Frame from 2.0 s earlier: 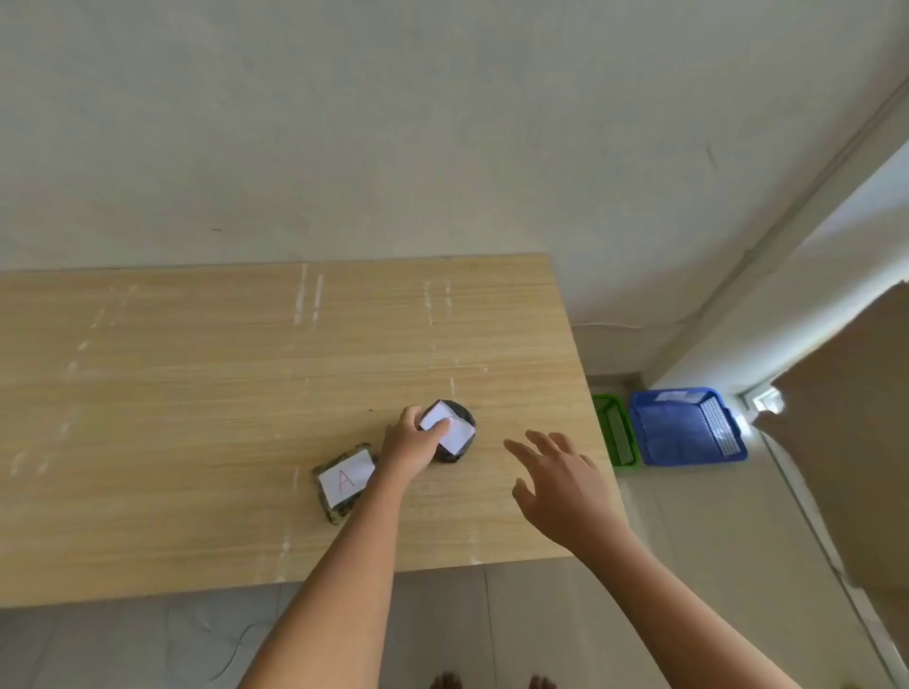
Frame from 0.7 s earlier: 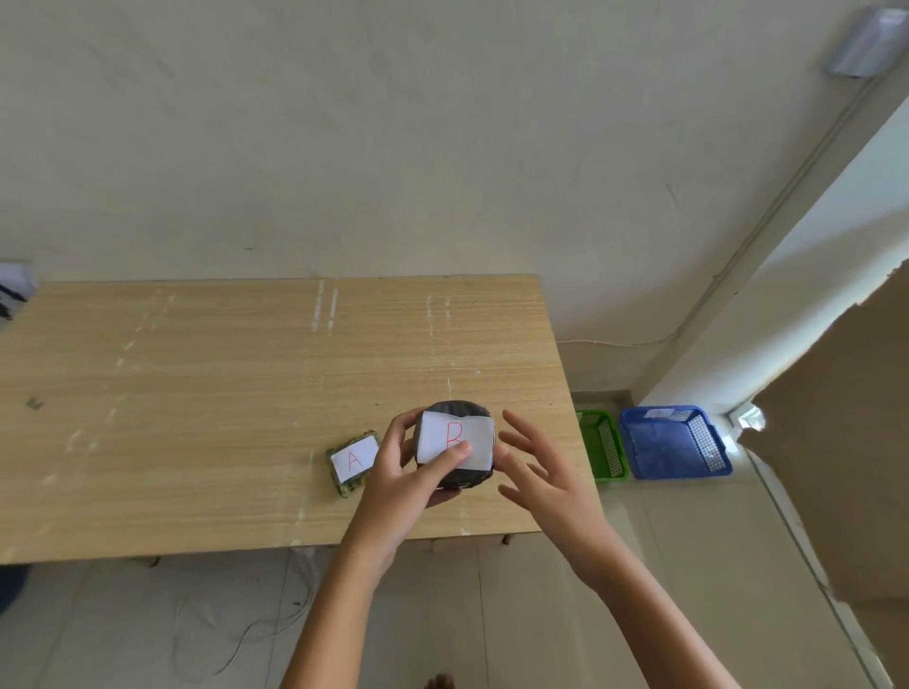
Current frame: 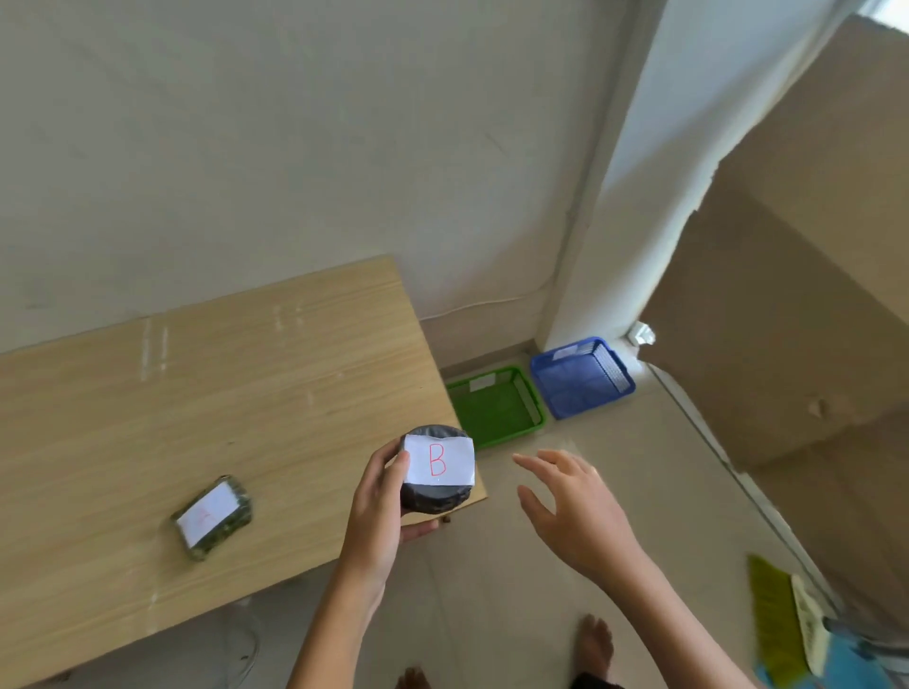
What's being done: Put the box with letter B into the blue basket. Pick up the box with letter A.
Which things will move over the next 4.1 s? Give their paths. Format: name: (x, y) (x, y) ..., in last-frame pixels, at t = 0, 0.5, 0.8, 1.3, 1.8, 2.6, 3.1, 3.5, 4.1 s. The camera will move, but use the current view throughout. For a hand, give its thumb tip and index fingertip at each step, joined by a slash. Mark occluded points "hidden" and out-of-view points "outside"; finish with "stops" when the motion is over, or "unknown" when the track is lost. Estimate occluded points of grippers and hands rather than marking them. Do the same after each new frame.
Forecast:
round black box labeled B: (436, 467) (657, 409) (652, 349) (630, 322) (622, 346) (579, 373) (577, 385) stops
left hand: (403, 456)/(418, 441) (635, 398)/(630, 390) (633, 343)/(628, 339) (615, 316)/(607, 319) (607, 350)/(602, 348) (558, 373)/(553, 364) (555, 390)/(551, 380) (559, 387)/(553, 376) (602, 381)/(586, 364)
right hand: (522, 487)/(516, 455) (722, 425)/(709, 398) (725, 346)/(711, 326) (687, 301)/(673, 289) (634, 336)/(630, 327) (586, 369)/(583, 367) (585, 380)/(583, 380) (584, 377)/(584, 369) (619, 368)/(614, 353)

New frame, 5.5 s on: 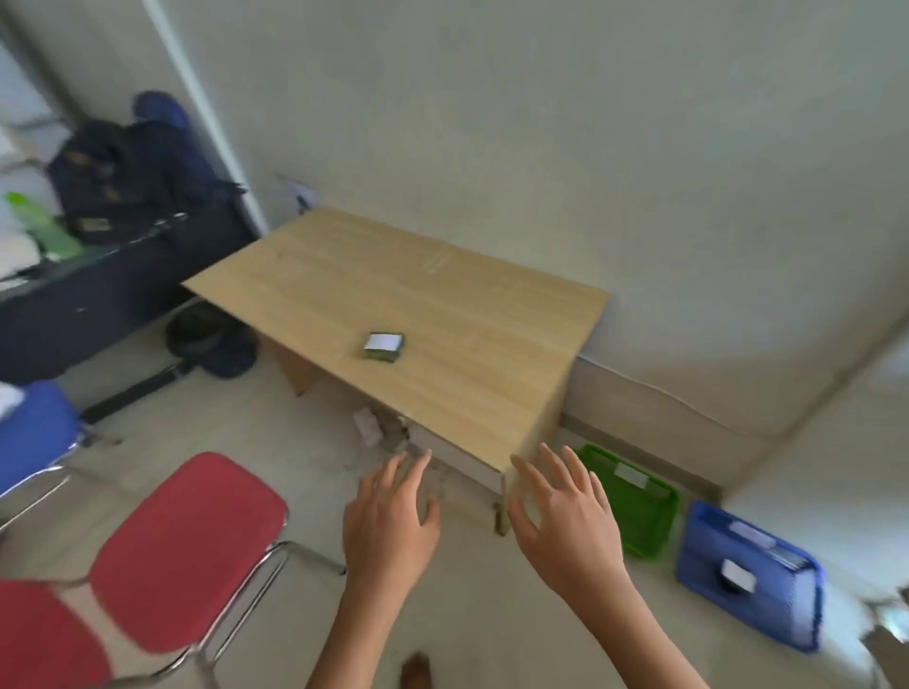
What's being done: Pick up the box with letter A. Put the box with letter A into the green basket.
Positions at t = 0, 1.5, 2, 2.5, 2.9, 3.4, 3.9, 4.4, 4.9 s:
rectangular olive-green box labeled A: (384, 345) (383, 321) (385, 315) (423, 281) (513, 331) (668, 395) (728, 412) (706, 486) (649, 504)
left hand: (435, 497)/(427, 447) (392, 340)/(370, 341) (395, 334)/(390, 340) (431, 296)/(439, 296) (503, 328)/(518, 330) (645, 385)/(655, 387) (673, 396)/(681, 384) (639, 475)/(642, 453) (602, 488)/(606, 469)
right hand: (512, 496)/(514, 457) (419, 374)/(422, 354) (419, 361)/(423, 354) (443, 299)/(446, 301) (538, 344)/(536, 343) (698, 417)/(685, 406) (744, 435)/(738, 437) (717, 506)/(714, 508) (661, 514)/(659, 511)

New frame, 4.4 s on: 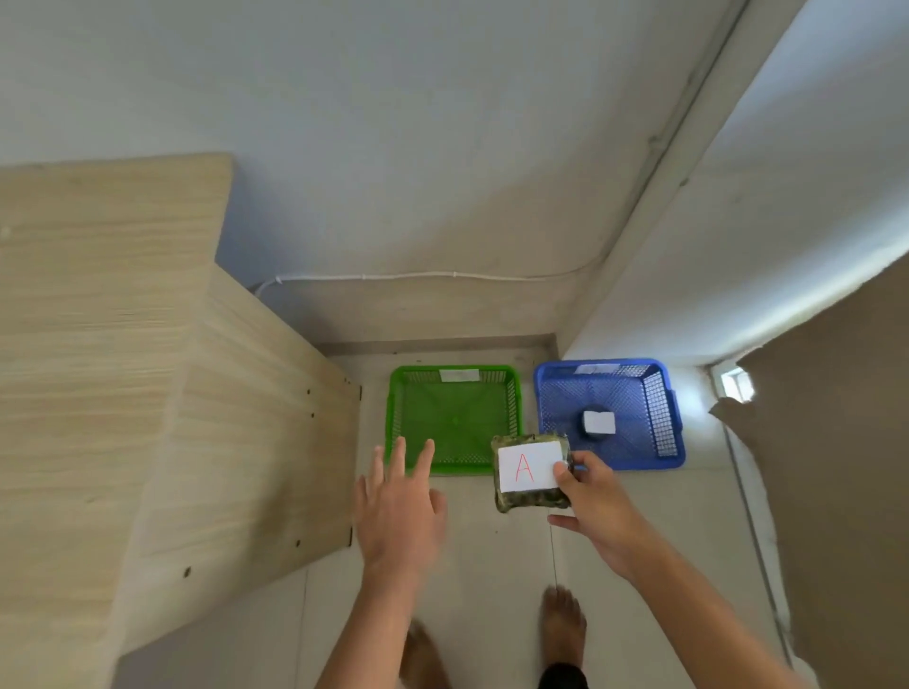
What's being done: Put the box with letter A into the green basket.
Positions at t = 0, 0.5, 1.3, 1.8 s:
rectangular olive-green box labeled A: (531, 472) (486, 433) (454, 422) (452, 423)
left hand: (433, 483)/(426, 432) (422, 447)/(415, 416) (431, 412)/(424, 382) (424, 415)/(419, 387)
right hand: (558, 464)/(556, 459) (502, 432)/(498, 427) (464, 423)/(466, 422) (461, 417)/(470, 422)

